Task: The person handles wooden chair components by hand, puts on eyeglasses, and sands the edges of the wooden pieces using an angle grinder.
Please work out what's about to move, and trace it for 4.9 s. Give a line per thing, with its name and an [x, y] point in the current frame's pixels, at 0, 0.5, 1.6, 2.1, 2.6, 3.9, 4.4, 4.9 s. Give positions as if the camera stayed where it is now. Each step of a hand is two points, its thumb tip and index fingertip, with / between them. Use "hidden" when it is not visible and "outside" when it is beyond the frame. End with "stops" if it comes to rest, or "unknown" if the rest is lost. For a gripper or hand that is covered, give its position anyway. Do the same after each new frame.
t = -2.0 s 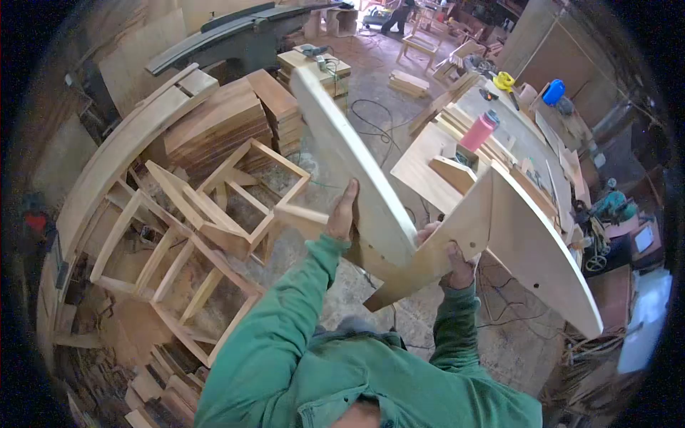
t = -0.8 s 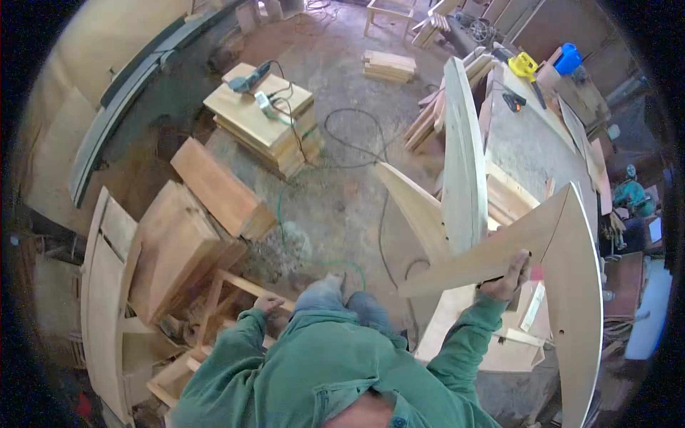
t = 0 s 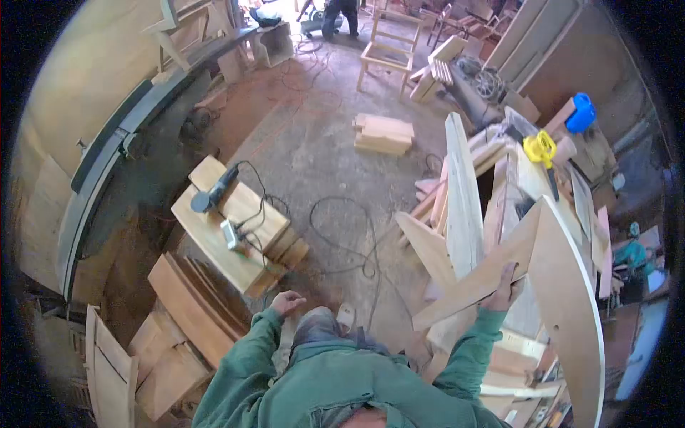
wooden chair side frame: [489, 276] [458, 133] [408, 38] [405, 26] [417, 28] [428, 59] [424, 65] [424, 65]
left hand: [305, 301]/[301, 300] [311, 177]/[307, 180] [338, 62]/[335, 65] [302, 70]/[301, 74] [334, 43]/[330, 45] [393, 21]/[395, 15] stops
right hand: [509, 264]/[511, 256] [473, 117]/[474, 117] [412, 32]/[413, 35] [410, 19]/[416, 23] [419, 22]/[429, 26] [425, 54]/[432, 62] [421, 61]/[425, 66] [420, 62]/[427, 67]

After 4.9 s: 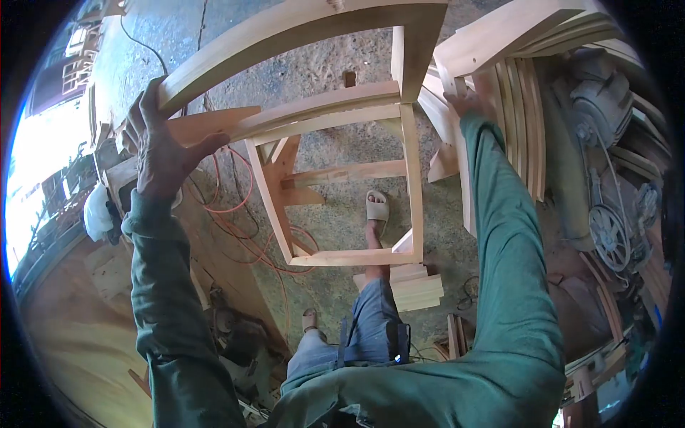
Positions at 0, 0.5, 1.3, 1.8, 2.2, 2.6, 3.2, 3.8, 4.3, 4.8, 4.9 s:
wooden chair side frame: [455, 96] [460, 106] [464, 131] [465, 140] [456, 127] [450, 110] [454, 106] [459, 96] [468, 101] stops
left hand: [218, 138]/[161, 78] [218, 135]/[158, 78] [217, 132]/[160, 80] [214, 134]/[161, 77] [214, 131]/[154, 77] [218, 134]/[153, 79] [218, 134]/[157, 80] [217, 134]/[157, 80] [216, 144]/[158, 77] [169, 204]/[131, 142] [158, 233]/[146, 195]
right hand: [440, 96]/[464, 89] [463, 145]/[476, 132] [469, 183]/[472, 178] [477, 192]/[479, 184] [463, 209]/[472, 197] [458, 177]/[472, 164] [453, 137]/[472, 127] [460, 122]/[477, 113] [422, 199]/[428, 189] [341, 278]/[346, 276] [306, 297]/[313, 297]

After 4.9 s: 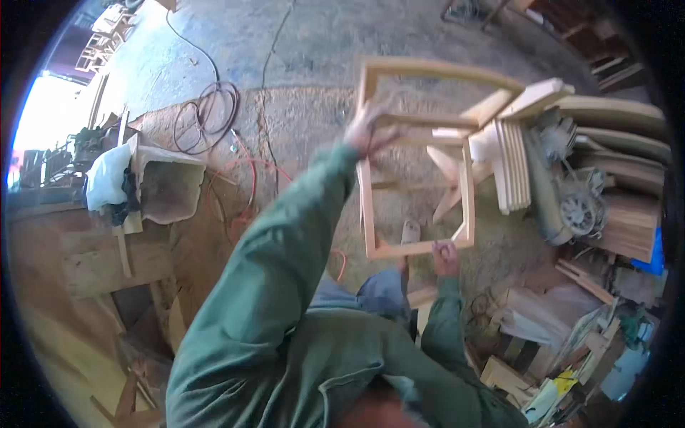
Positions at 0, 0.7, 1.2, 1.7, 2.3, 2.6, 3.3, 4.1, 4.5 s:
left hand: [398, 130]/[389, 104] [205, 90]/[236, 77] unknown
right hand: [434, 245]/[438, 246] [326, 116]/[336, 101] unknown

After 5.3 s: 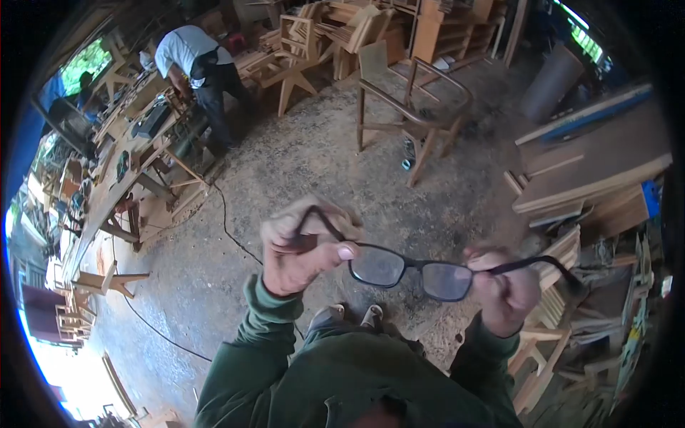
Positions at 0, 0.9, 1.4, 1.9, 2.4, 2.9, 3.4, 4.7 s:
black-framed eyeglasses: [413, 270] [244, 271] hidden hidden hidden hidden hidden hidden
left hand: [353, 252]/[350, 230] [140, 276]/[134, 225] [193, 198]/[193, 225] outside outside outside outside outside
right hand: [480, 269]/[478, 265] [436, 350]/[411, 314] unknown

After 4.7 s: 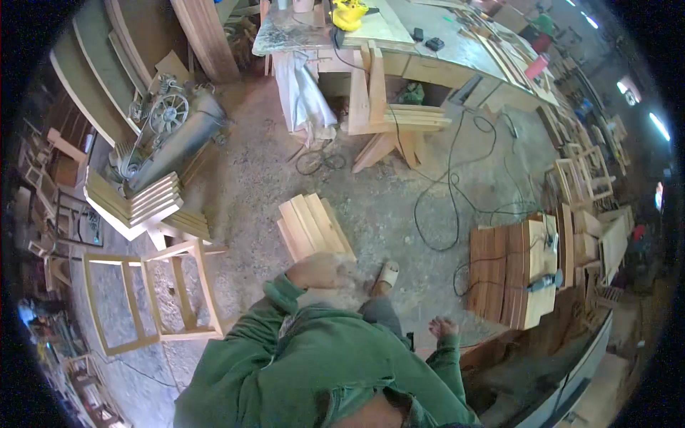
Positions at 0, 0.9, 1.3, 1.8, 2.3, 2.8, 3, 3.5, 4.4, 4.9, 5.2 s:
wooden chair side frame: [385, 126] [385, 126] [385, 126] [385, 126] [385, 126] [385, 126] [385, 126] [372, 121] [375, 133] [384, 120] [383, 116]
black power cord: [387, 109] [387, 109] [387, 109] [367, 100] [372, 57] [351, 108] hidden hidden hidden hidden hidden
left hand: [351, 290]/[350, 267] [370, 67]/[372, 75] [370, 65]/[372, 76] [368, 70]/[372, 76] [364, 49]/[370, 55] [334, 92]/[336, 92] [338, 99]/[333, 100] [367, 63]/[351, 64] [374, 94]/[358, 96] [402, 85]/[378, 75] [397, 108]/[376, 109]
right hand: [439, 319]/[438, 319] [450, 190]/[449, 193] [408, 120]/[409, 121] [382, 115]/[380, 112] [399, 65]/[397, 66] [403, 110]/[393, 104] [397, 104]/[393, 96] [378, 65]/[377, 60] [372, 109]/[366, 100] [390, 94]/[383, 86] [397, 73]/[391, 65]

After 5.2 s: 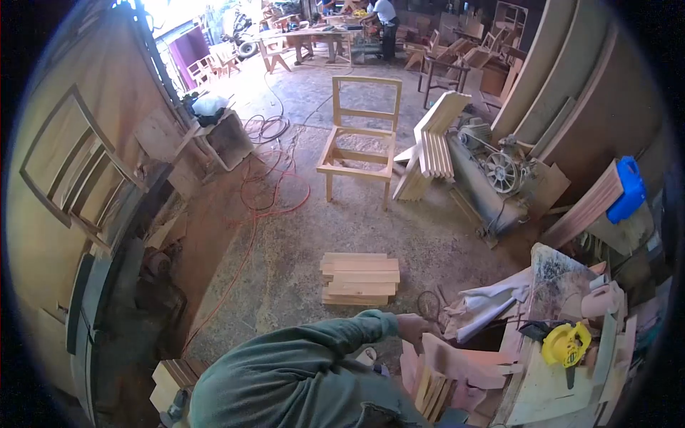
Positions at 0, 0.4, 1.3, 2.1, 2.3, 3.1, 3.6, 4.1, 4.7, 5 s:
wooden chair side frame: [433, 369] [421, 345] [353, 243] [383, 284] [371, 295] [271, 422] outside outside hidden hidden
left hand: [418, 352]/[428, 335] [364, 343]/[361, 335] [340, 246]/[351, 254] [345, 259]/[332, 267] [344, 262]/[334, 265] [299, 393]/[305, 399] outside outside unknown
right hand: [464, 374]/[477, 372] [479, 325]/[501, 320] [470, 85]/[490, 95] [385, 261]/[395, 261] [369, 270]/[381, 272] [245, 427]/outside outside unknown

